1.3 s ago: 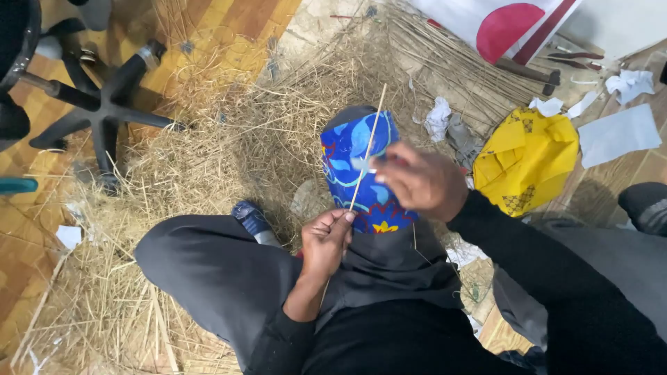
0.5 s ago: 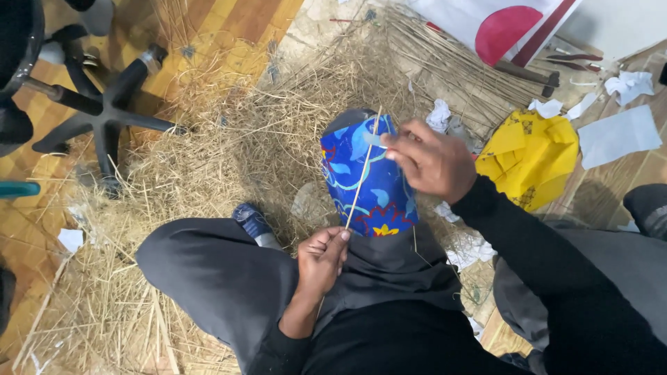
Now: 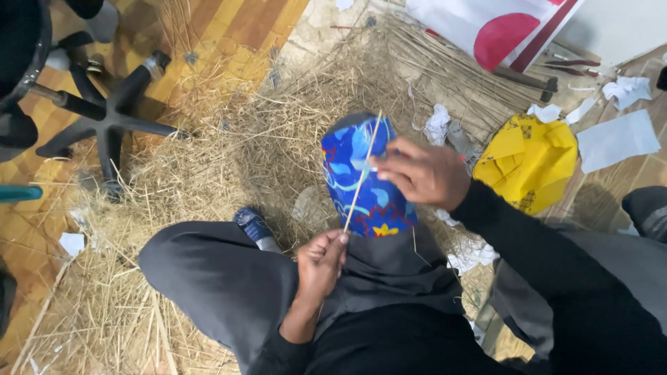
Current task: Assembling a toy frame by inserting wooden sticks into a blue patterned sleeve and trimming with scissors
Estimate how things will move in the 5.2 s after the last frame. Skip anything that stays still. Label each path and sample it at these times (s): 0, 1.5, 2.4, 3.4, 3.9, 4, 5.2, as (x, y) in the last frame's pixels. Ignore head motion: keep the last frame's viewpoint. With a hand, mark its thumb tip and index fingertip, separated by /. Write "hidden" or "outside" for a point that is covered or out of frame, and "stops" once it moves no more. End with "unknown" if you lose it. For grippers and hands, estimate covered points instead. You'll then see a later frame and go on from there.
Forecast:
thin shaved bamboo stick: (335, 258) (341, 244) (349, 243) (349, 244) (347, 241) stops
red utility knife: (409, 173) (415, 160) (395, 193) (402, 188) (400, 199) (401, 204) (404, 178)
left hand: (342, 236)/(348, 234) (340, 236)/(349, 236) (348, 246)/(357, 246) (351, 247)/(356, 241) (351, 217)/(358, 219) (351, 215)/(359, 218) (350, 221)/(356, 222)
right hand: (381, 173)/(375, 165) (395, 150)/(383, 145) (378, 185)/(370, 184) (377, 178)/(375, 179) (379, 197)/(373, 188) (377, 203)/(374, 197) (390, 179)/(376, 175)

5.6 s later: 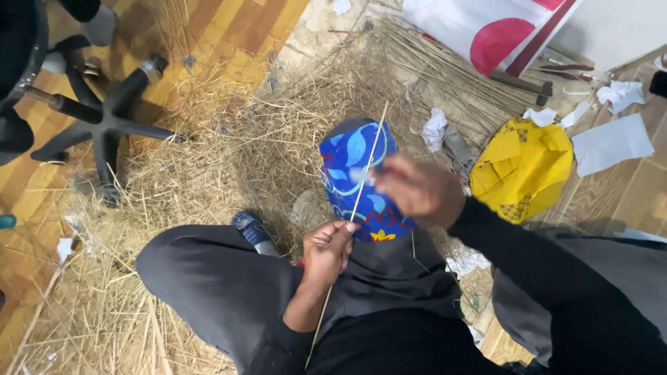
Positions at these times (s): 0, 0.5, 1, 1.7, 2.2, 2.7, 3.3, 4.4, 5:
thin shaved bamboo stick: (344, 244) (343, 247) (344, 249) (345, 247) (344, 248) (354, 237) (266, 96) (385, 121) (389, 133)
red utility knife: (400, 183) (398, 201) (407, 171) (399, 188) (398, 193) (396, 192) (403, 200) (406, 193) (398, 201)
left hand: (348, 225)/(354, 227) (346, 229)/(352, 230) (348, 227)/(354, 229) (350, 227)/(354, 227) (349, 228)/(354, 228) (355, 239)/(362, 234) (337, 195)/(351, 172) (359, 199)/(368, 203) (360, 208)/(366, 212)
right hand: (378, 184)/(375, 177) (386, 200)/(369, 197) (386, 170)/(390, 166) (387, 188)/(374, 187) (385, 195)/(369, 187) (384, 197)/(381, 186) (381, 209)/(381, 205) (392, 192)/(390, 174) (384, 203)/(372, 187)

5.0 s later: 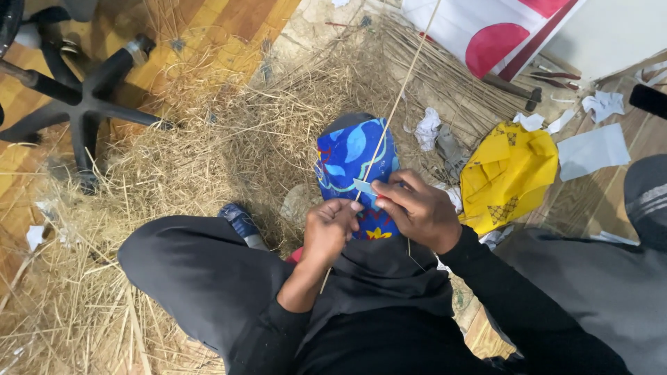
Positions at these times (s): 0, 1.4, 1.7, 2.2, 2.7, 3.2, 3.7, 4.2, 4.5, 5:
thin shaved bamboo stick: (386, 130) (379, 136) (374, 143) (374, 150) (374, 147) (372, 148) (365, 161) (359, 180) (352, 188) (350, 211)
red utility knife: (394, 199) (398, 201) (399, 191) (397, 197) (398, 191) (396, 197) (401, 167) (386, 202) (394, 178) (400, 178)
left hand: (353, 205)/(359, 209) (345, 219)/(352, 221) (344, 226)/(351, 227) (343, 229)/(350, 230) (347, 218)/(353, 218) (338, 234)/(345, 233) (338, 237)/(344, 236) (329, 254)/(335, 255) (325, 255)/(330, 258) (345, 223)/(349, 228)
right hand: (379, 201)/(369, 184) (381, 198)/(371, 197) (381, 192)/(372, 187) (380, 198)/(366, 194) (378, 192)/(374, 183) (379, 200)/(371, 193) (387, 165)/(381, 154) (370, 204)/(362, 194) (381, 180)/(370, 168) (382, 179)/(371, 170)

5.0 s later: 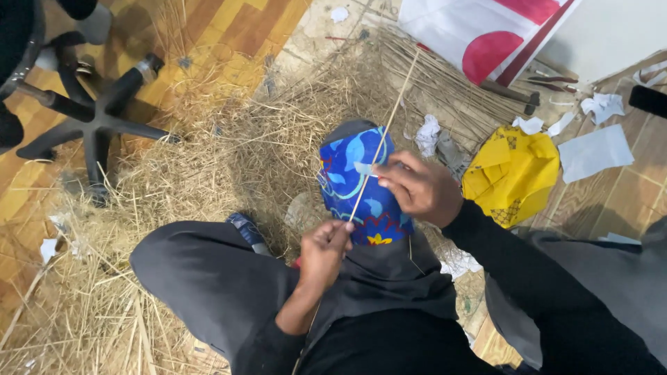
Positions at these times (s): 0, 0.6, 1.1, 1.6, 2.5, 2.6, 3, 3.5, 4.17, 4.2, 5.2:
thin shaved bamboo stick: (353, 214) (343, 230) (340, 231) (333, 254) (342, 218) (348, 213) (368, 180) (395, 146) (378, 142) (377, 143) (361, 182)
red utility knife: (400, 179) (391, 195) (399, 185) (395, 188) (390, 175) (392, 172) (421, 133) (454, 94) (408, 161) (401, 170) (393, 191)
left hand: (349, 225)/(353, 230) (335, 254)/(339, 260) (350, 201)/(355, 205) (336, 235)/(341, 238) (344, 211)/(349, 214) (350, 206)/(355, 208) (346, 221)/(348, 219) (335, 245)/(340, 244) (350, 215)/(353, 217) (350, 214)/(354, 216) (335, 249)/(337, 249)
right hand: (383, 180)/(372, 172) (379, 193)/(368, 189) (377, 185)/(367, 179) (380, 189)/(368, 186) (366, 177)/(363, 174) (368, 170)/(366, 172) (400, 114)/(396, 112) (443, 72)/(436, 65) (390, 157)/(387, 142) (387, 169)/(385, 149) (376, 196)/(369, 185)

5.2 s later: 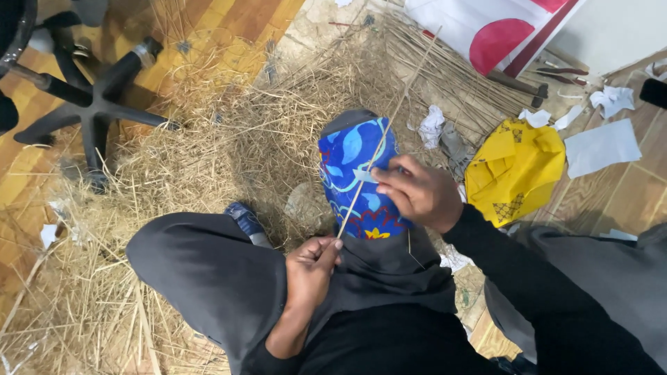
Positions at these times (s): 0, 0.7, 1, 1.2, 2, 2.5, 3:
thin shaved bamboo stick: (365, 175) (358, 193) (353, 206) (352, 209) (346, 231) (336, 256) (236, 243)
red utility knife: (398, 184) (414, 159) (416, 155) (409, 162) (409, 172) (425, 136) (430, 149)
left hand: (338, 243)/(340, 243) (328, 268)/(331, 272) (323, 274)/(327, 276) (329, 269)/(333, 264) (351, 214)/(355, 212) (339, 243)/(342, 240) (231, 255)/(242, 249)
right hand: (381, 189)/(374, 178) (399, 152)/(395, 142) (401, 152)/(396, 140) (396, 158)/(392, 144) (391, 173)/(383, 161) (411, 129)/(408, 122) (415, 151)/(414, 139)

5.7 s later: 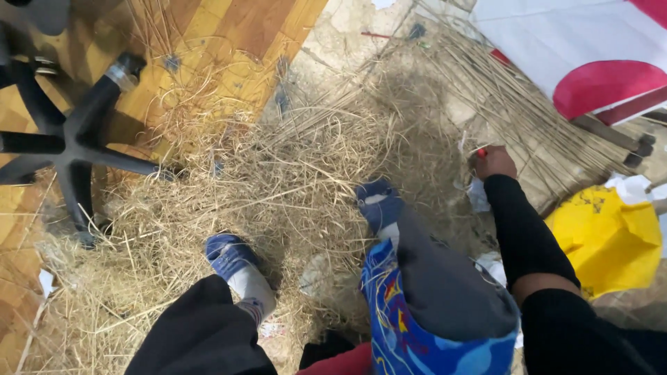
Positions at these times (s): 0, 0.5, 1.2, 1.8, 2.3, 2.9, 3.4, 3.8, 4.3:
red utility knife: (482, 153) (476, 128) (441, 114) (401, 152) (384, 175) (398, 192) (464, 152) (401, 173) (382, 198)
bamboo stick with loose fibers: hidden hidden (403, 140) (385, 126) (335, 158) (338, 171) (325, 167) (336, 167) (350, 166)
right hand: (480, 156)/(482, 157) (469, 130)/(474, 128) (422, 99)/(434, 95) (383, 125)/(390, 130) (356, 174)/(357, 167) (391, 176)/(368, 161) (473, 120)/(463, 114) (373, 174)/(374, 169) (353, 190)/(351, 186)

